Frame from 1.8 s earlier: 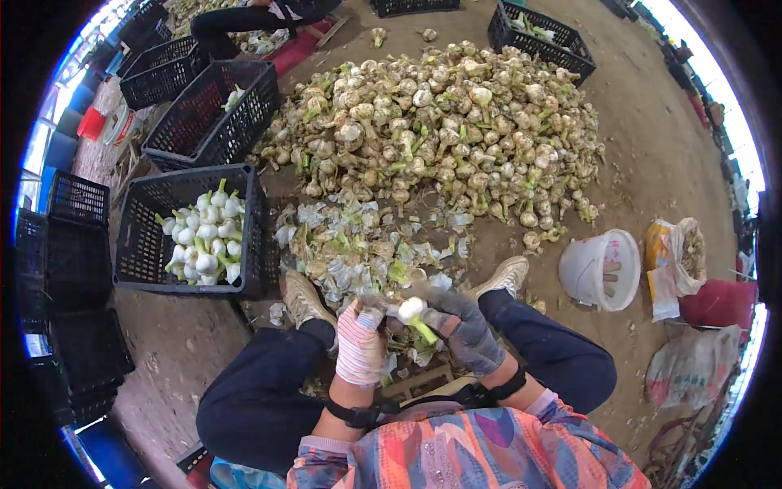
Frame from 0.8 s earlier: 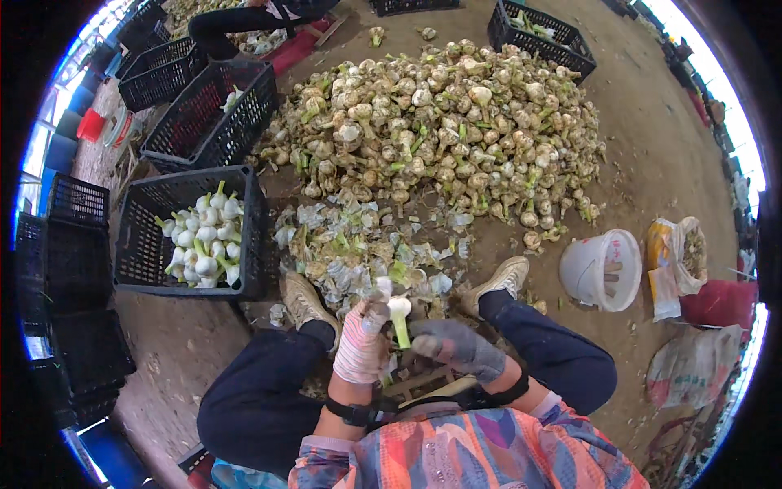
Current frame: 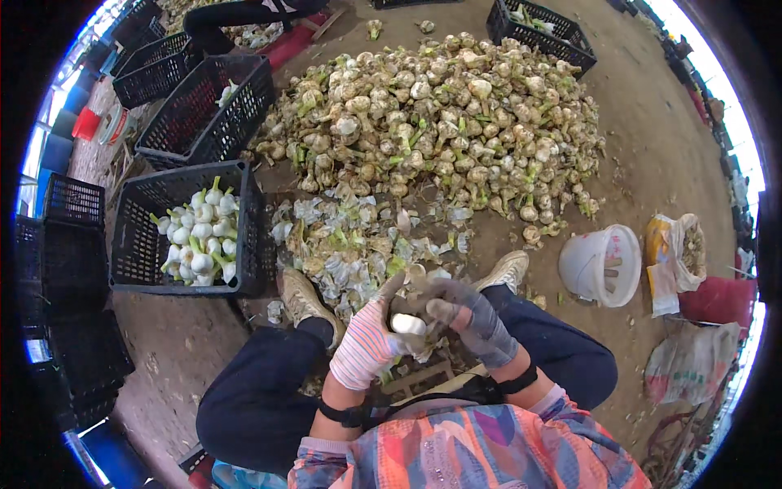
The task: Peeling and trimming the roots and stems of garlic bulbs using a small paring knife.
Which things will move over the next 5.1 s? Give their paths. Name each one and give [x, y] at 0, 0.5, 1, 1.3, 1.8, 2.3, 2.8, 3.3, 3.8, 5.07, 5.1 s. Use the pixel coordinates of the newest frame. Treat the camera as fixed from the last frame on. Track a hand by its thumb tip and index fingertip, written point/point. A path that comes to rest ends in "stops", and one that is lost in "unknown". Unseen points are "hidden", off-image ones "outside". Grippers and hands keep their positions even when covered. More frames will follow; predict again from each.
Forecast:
small garlic bulb with green stem: [408, 324] [392, 306] [202, 146] [166, 87] hidden hidden hidden hidden hidden hidden hidden
garlic bulb with green stem: hidden hidden hidden hidden [376, 260] [403, 283] [405, 292] [398, 299] [408, 289] [392, 305] [399, 302]
left hand: [434, 337]/[404, 277] [404, 318]/[386, 307] [210, 163]/[212, 150] [250, 193]/[244, 187] [395, 265]/[375, 249] [421, 302]/[407, 262] [426, 312]/[398, 269] [419, 320]/[393, 275] [403, 304]/[401, 284] [385, 317]/[379, 309] [382, 318]/[377, 313]
right hand: [433, 305]/[420, 285] [413, 307]/[407, 290] [373, 229]/[378, 216] [362, 233]/[365, 217] [403, 257]/[399, 246] [422, 280]/[405, 275] [431, 292]/[408, 287] [437, 292]/[419, 303] [417, 292]/[418, 270] [408, 315]/[396, 290] [407, 316]/[395, 291]

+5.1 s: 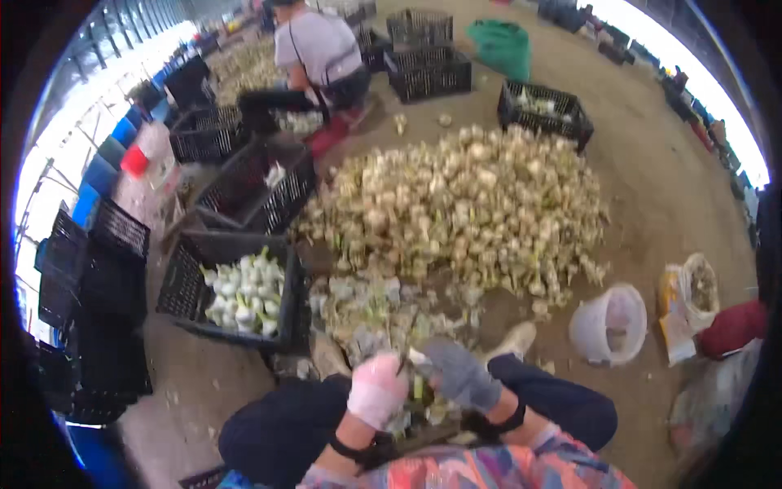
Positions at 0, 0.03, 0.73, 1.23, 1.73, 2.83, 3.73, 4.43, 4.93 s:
garlic bulb with green stem: [417, 359] [423, 358] [425, 348] [330, 308] hidden hidden hidden hidden hidden
garlic bulb with pale stem: hidden hidden hidden hidden hidden [426, 359] [414, 358] [432, 368] [434, 374]
left hand: [410, 370]/[406, 364] [408, 371]/[404, 367] [346, 339]/[352, 333] [376, 351]/[381, 347] [395, 349]/[395, 345] [433, 378]/[428, 334] [427, 366]/[418, 341] [434, 379]/[430, 341] [402, 354]/[408, 348]
right hand: [429, 367]/[421, 346] [428, 368]/[420, 347] [429, 361]/[420, 355] [352, 332]/[346, 306] [401, 229]/[396, 223] [434, 355]/[432, 349] [446, 360]/[445, 344] [444, 373]/[433, 353] [437, 378]/[428, 355]

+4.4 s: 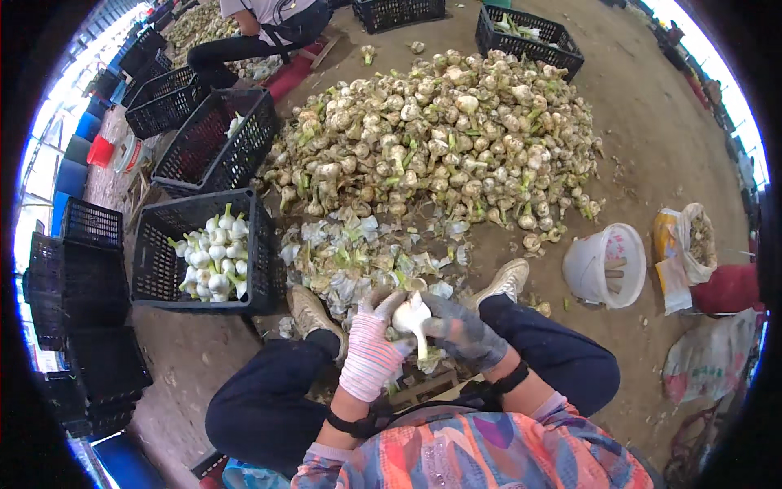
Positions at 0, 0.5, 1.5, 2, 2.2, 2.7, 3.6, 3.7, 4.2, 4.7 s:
garlic bulb with pale stem: [411, 315] [413, 322] [288, 270] [201, 221] stops
large garlic bulb with yellow-green stem: hidden hidden hidden [416, 168] [391, 252] [401, 306] [404, 314] [402, 312] [411, 326] [421, 318]
left hand: [411, 334]/[400, 292] [371, 309]/[378, 302] [341, 302]/[348, 293] [372, 294]/[369, 288] [380, 292]/[364, 267] [411, 325]/[392, 284] [389, 311]/[390, 291] [420, 322]/[398, 290] [418, 346]/[405, 301] [406, 330]/[400, 315]
right hand: [421, 328]/[408, 303] [414, 333]/[401, 305] [314, 292]/[312, 253] [421, 169]/[417, 157] [408, 243]/[395, 231] [402, 307]/[405, 294] [426, 317]/[426, 297] [431, 318]/[430, 298] [431, 318]/[427, 282] [422, 330]/[417, 296]

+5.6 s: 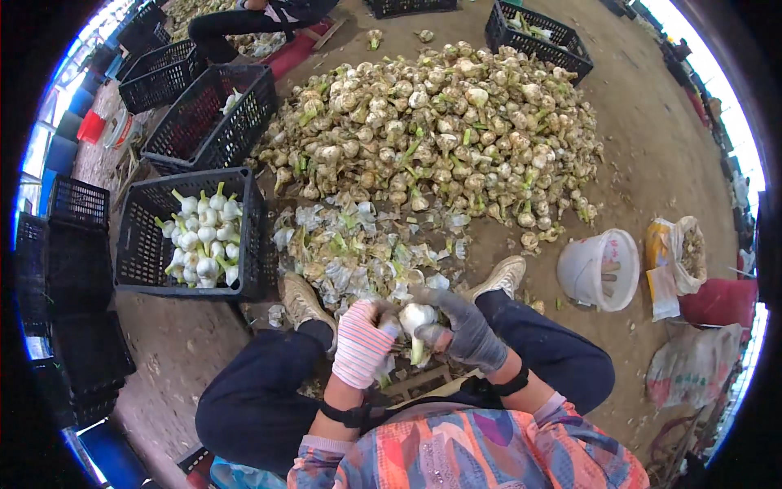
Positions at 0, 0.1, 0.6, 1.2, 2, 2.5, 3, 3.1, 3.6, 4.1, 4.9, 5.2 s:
large garlic bulb with yellow-green stem: [417, 318] [417, 313] [404, 307] [401, 318] [402, 325] [400, 317] [398, 319] [310, 298] [189, 209] stops
slim garlic bulb with thick green stem: hidden hidden hidden hidden hidden hidden hidden hidden [424, 209] [388, 279] [406, 306] [407, 307]
left hand: [392, 320]/[394, 310] [381, 316]/[388, 299] [411, 321]/[395, 282] [419, 331]/[406, 289] [414, 335]/[402, 284] [396, 314]/[389, 280] [385, 313]/[378, 273] [275, 294]/[292, 261] [334, 276]/[342, 274] [398, 294]/[380, 266] [411, 326]/[396, 288] [409, 325]/[398, 291]
right hand: [420, 335]/[416, 295] [425, 324]/[425, 287] [429, 324]/[427, 302] [418, 328]/[418, 302] [418, 321]/[420, 314] [439, 290]/[442, 275] [415, 301]/[413, 293] [422, 285]/[418, 270] [422, 224]/[414, 210] [420, 281]/[414, 254] [427, 319]/[411, 310] [415, 312]/[406, 308]

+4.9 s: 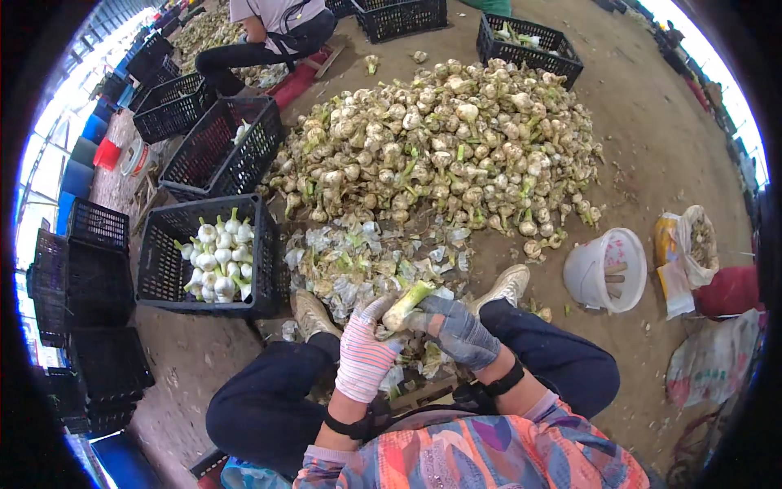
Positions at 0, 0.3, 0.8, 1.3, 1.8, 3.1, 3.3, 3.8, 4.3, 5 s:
slim garlic bulb with thick green stem: [398, 314] [401, 315] [388, 313] [391, 319] [392, 315] [372, 294] [225, 176] hidden hidden hidden
round garlic bulb with thin green stem: hidden hidden hidden hidden hidden hidden hidden hidden [388, 293] [389, 309]
left hand: [405, 334]/[389, 297] [404, 332]/[391, 300] [399, 328]/[379, 293] [399, 331]/[384, 299] [377, 316]/[382, 303] [361, 297]/[368, 281] [207, 192]/[226, 183] [342, 270]/[340, 263] [394, 302]/[381, 270] [396, 327]/[382, 288]
right hand: [418, 325]/[403, 317] [409, 320]/[401, 316] [405, 319]/[399, 309] [407, 316]/[406, 298] [396, 324]/[399, 308] [405, 287]/[408, 283] [402, 245]/[402, 240] [411, 240]/[406, 227] [387, 290]/[397, 286] [408, 305]/[389, 301]

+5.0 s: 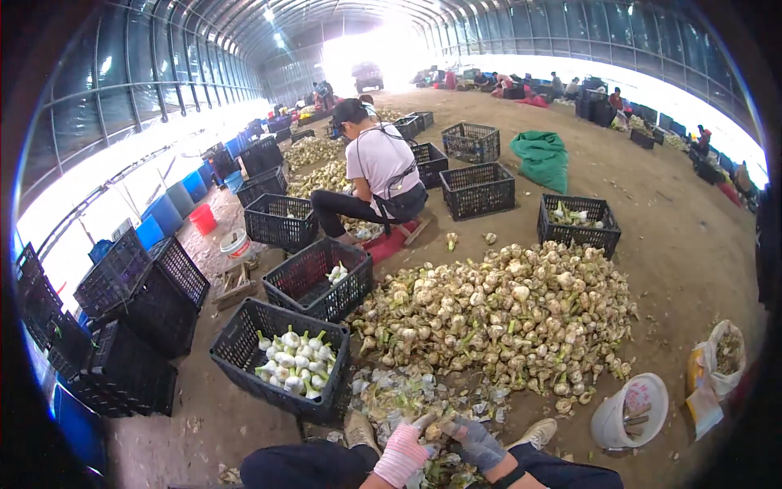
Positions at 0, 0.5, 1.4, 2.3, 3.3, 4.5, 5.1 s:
round garlic bulb with thin green stem: [434, 432] [432, 430] [428, 434] [432, 440] [436, 436] [433, 431] [306, 287]
left hand: [435, 446]/[432, 416] [437, 444]/[433, 416] [426, 429]/[429, 413] [431, 444]/[435, 419] [416, 438]/[422, 435] [412, 429]/[414, 420] [394, 434]/[395, 432]
right hand: [451, 428]/[435, 427] [445, 430]/[443, 434] [447, 429]/[439, 424] [455, 423]/[458, 421] [438, 444]/[439, 424] [443, 429]/[427, 437] [363, 336]/[358, 312]

